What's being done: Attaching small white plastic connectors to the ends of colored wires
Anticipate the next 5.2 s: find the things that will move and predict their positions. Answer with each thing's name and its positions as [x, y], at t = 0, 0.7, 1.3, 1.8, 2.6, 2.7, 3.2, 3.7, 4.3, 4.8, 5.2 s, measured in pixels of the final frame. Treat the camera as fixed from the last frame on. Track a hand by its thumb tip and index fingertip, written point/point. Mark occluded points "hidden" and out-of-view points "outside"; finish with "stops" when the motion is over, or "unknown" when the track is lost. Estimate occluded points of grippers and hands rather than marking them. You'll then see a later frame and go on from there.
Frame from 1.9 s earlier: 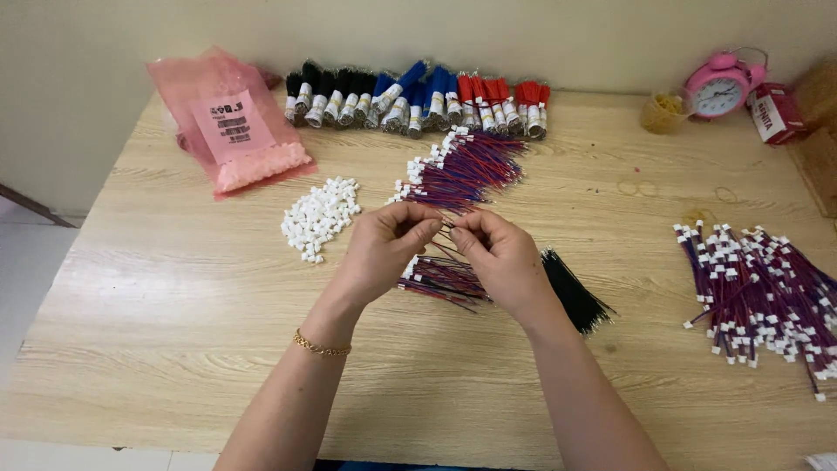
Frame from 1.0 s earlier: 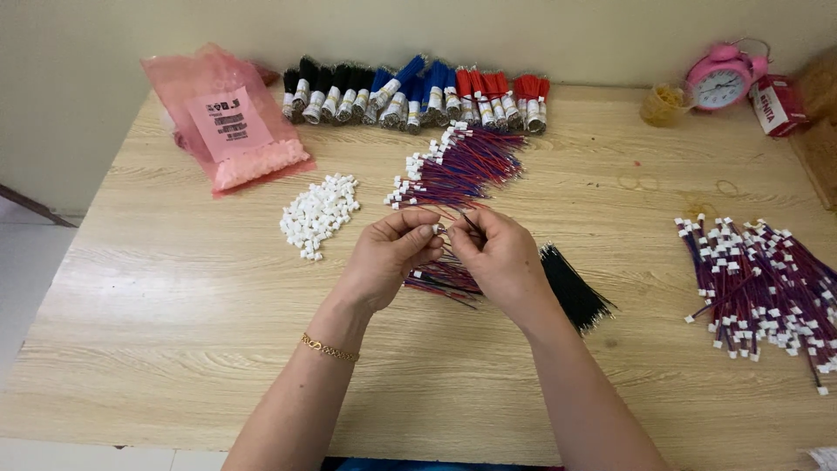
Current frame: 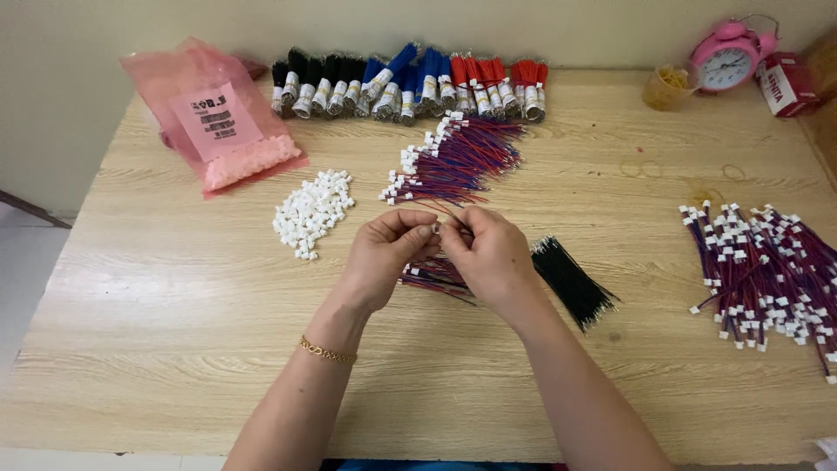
few black wires: [462, 226] [518, 191] [495, 211] [493, 214] [475, 217] [469, 218] [460, 230] [471, 226] [466, 231] [467, 228] [456, 230]
red and blue wires with white connector: hidden hidden hidden [425, 195] [423, 195] [429, 197] [447, 232] [450, 223] [446, 231] [450, 232] [443, 241]
left hand: [430, 228]/[434, 219] [408, 219]/[409, 211] [419, 188]/[415, 179] [403, 189]/[401, 180] [396, 195]/[397, 185] [401, 208]/[405, 197] [439, 225]/[443, 218] [432, 228]/[432, 213] [429, 233]/[435, 218] [434, 233]/[438, 218] [409, 223]/[410, 206]
right hand: [446, 228]/[451, 232] [508, 188]/[504, 199] [483, 207]/[482, 213] [478, 211]/[477, 215] [464, 210]/[457, 208] [461, 214]/[453, 212] [448, 227]/[446, 225] [457, 232]/[456, 232] [453, 229]/[456, 229] [452, 230]/[458, 232] [447, 236]/[451, 233]

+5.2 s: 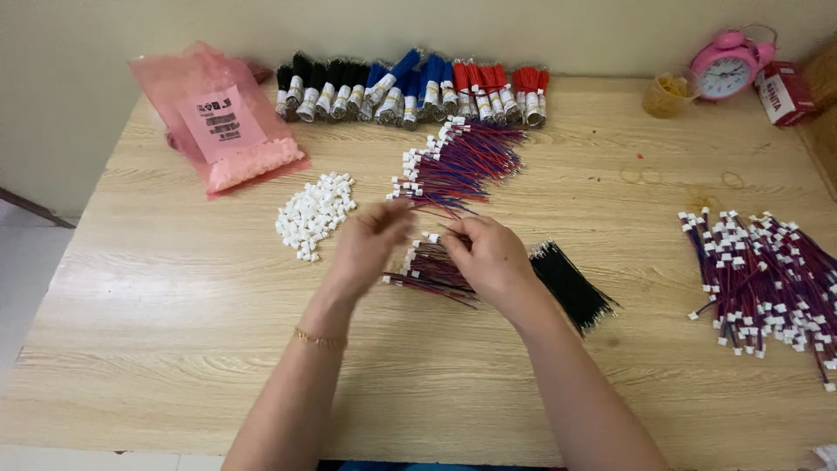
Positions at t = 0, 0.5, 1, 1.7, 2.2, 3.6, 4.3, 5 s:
small pile of three-wire connector assemblies: [435, 271] [435, 271] [435, 271] [435, 271] [435, 271] [451, 276] [438, 292] [438, 292]
few black wires: [456, 233] [470, 213] [480, 223] [455, 230] [453, 230] hidden hidden hidden
bunch of black wires: hidden hidden hidden hidden hidden hidden [577, 243] [556, 240]
red and blue wires with white connector: hidden hidden [441, 202] [435, 225] [440, 227] hidden hidden hidden
left hand: [409, 226]/[411, 208] [397, 215]/[392, 209] [424, 194]/[422, 186] [419, 220]/[419, 208] [424, 226]/[426, 214] [446, 268]/[443, 256] [560, 297]/[572, 258] [554, 203]/[548, 178]
right hand: [447, 238]/[451, 236] [465, 214]/[465, 214] [470, 225]/[468, 216] [448, 225]/[448, 224] [449, 228]/[453, 229] [560, 267]/[569, 268] [585, 254]/[586, 248] [566, 244]/[558, 235]

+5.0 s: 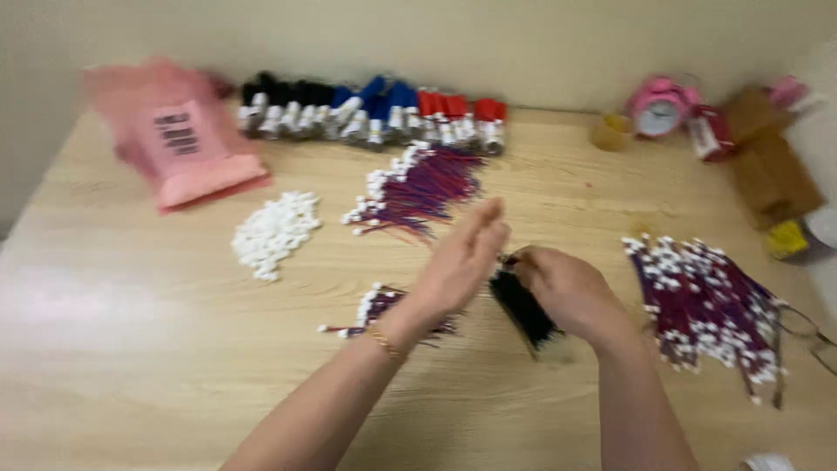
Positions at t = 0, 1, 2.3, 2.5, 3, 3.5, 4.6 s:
bunch of black wires: [510, 263] [425, 233] stops
red and blue wires with white connector: hidden [383, 228] [395, 254] [394, 247] stops
left hand: [506, 229]/[501, 205] [358, 231]/[357, 222] [374, 237]/[384, 239] [374, 237]/[385, 233] [379, 243]/[387, 233] stops
right hand: [519, 267]/[512, 257] [415, 235]/[411, 229] [397, 238]/[396, 237] [395, 239]/[396, 237] [399, 243]/[404, 242] stops

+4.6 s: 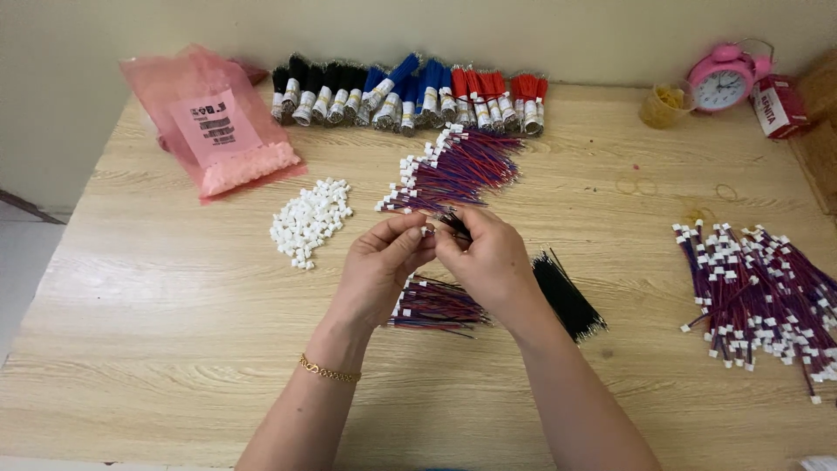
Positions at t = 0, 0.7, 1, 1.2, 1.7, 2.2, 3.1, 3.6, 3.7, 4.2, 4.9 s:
bunch of black wires: [456, 226] [450, 240] [450, 236] [449, 231] [513, 187] [484, 201] [448, 229] [450, 227] [457, 224] [465, 230] [460, 232]
red and blue wires with white connector: [433, 233] [430, 248] [430, 244] [430, 239] [448, 274] [446, 272] [446, 272] [446, 272] [446, 272] hidden hidden
red and blue wires with white connector: hidden hidden hidden hidden hidden [435, 205] [447, 258] [452, 263] [453, 263] [439, 241] [433, 237]
left hand: [418, 231]/[423, 219] [417, 244]/[422, 236] [419, 239]/[424, 230] [422, 238]/[426, 228] [411, 252]/[414, 248] [418, 201]/[415, 195] [428, 229]/[429, 224] [430, 229]/[433, 227] [430, 229]/[434, 228] [424, 233]/[428, 221] [418, 229]/[421, 215]
right hand: [442, 234]/[445, 234] [430, 245]/[434, 246] [430, 244]/[433, 248] [434, 239]/[436, 238] [502, 185]/[495, 198] [478, 206]/[473, 213] [441, 233]/[438, 233] [445, 226]/[439, 235] [442, 228]/[438, 230] [445, 232]/[445, 236] [444, 233]/[449, 236]

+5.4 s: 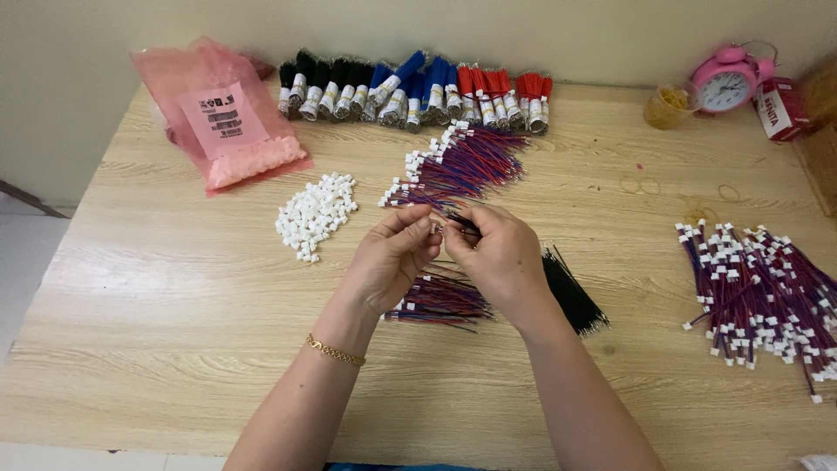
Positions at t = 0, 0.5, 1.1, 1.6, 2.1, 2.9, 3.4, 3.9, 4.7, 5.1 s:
bunch of black wires: [463, 225] [457, 237] [497, 196] [481, 198] [466, 214] [468, 226] [477, 203] [469, 225] [466, 226] [458, 228]
red and blue wires with white connector: [439, 230] [440, 239] [454, 260] [449, 256] [449, 256] hidden hidden hidden hidden hidden
red and blue wires with white connector: hidden hidden hidden [428, 200] [440, 212] [442, 234] [450, 241] [442, 233] [444, 237] [443, 241]
left hand: [425, 222]/[429, 210] [431, 234]/[432, 226] [422, 241]/[420, 235] [411, 190]/[404, 185] [423, 208]/[428, 199] [432, 225]/[438, 225] [437, 226]/[439, 228] [428, 228]/[434, 217] [429, 232]/[435, 223] [436, 236]/[440, 230]
right hand: [449, 230]/[455, 228] [442, 236]/[445, 238] [483, 191]/[475, 209] [480, 200]/[478, 217] [455, 214]/[457, 222] [448, 228]/[445, 224] [464, 215]/[456, 222] [450, 229]/[451, 225] stops

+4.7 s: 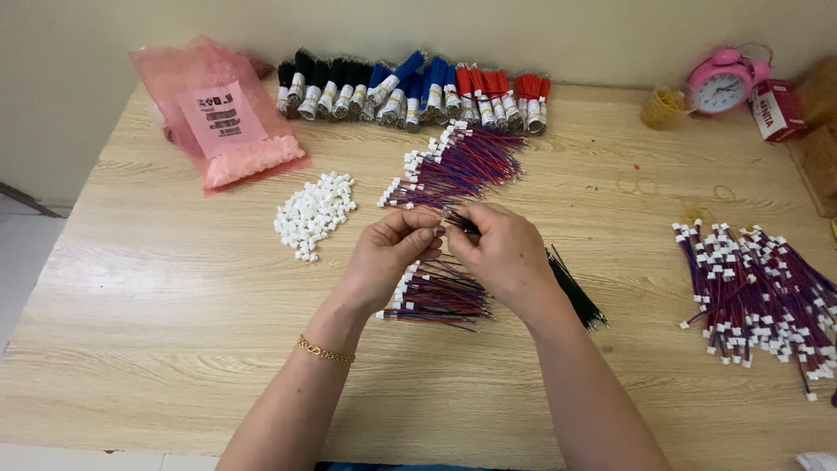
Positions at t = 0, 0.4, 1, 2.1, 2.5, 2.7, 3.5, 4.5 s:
bunch of black wires: [464, 224] [457, 226] [501, 181] [474, 196] [456, 206] [453, 219] [463, 228] [475, 213]
red and blue wires with white connector: [442, 235] [441, 239] [449, 257] [449, 257] [449, 257] hidden hidden hidden
red and blue wires with white connector: hidden hidden hidden [426, 198] [433, 209] [441, 226] [438, 229] [452, 259]
left hand: [427, 230]/[434, 221] [434, 234]/[439, 228] [409, 217]/[411, 211] [407, 190]/[401, 184] [411, 210]/[424, 202] [429, 219]/[434, 216] [421, 223]/[428, 215] [429, 247]/[432, 240]
right hand: [448, 231]/[454, 226] [446, 232]/[452, 229] [500, 188]/[492, 196] [478, 200]/[471, 209] [460, 207]/[454, 214] [449, 220]/[446, 227] [448, 231]/[447, 230] [463, 222]/[462, 239]

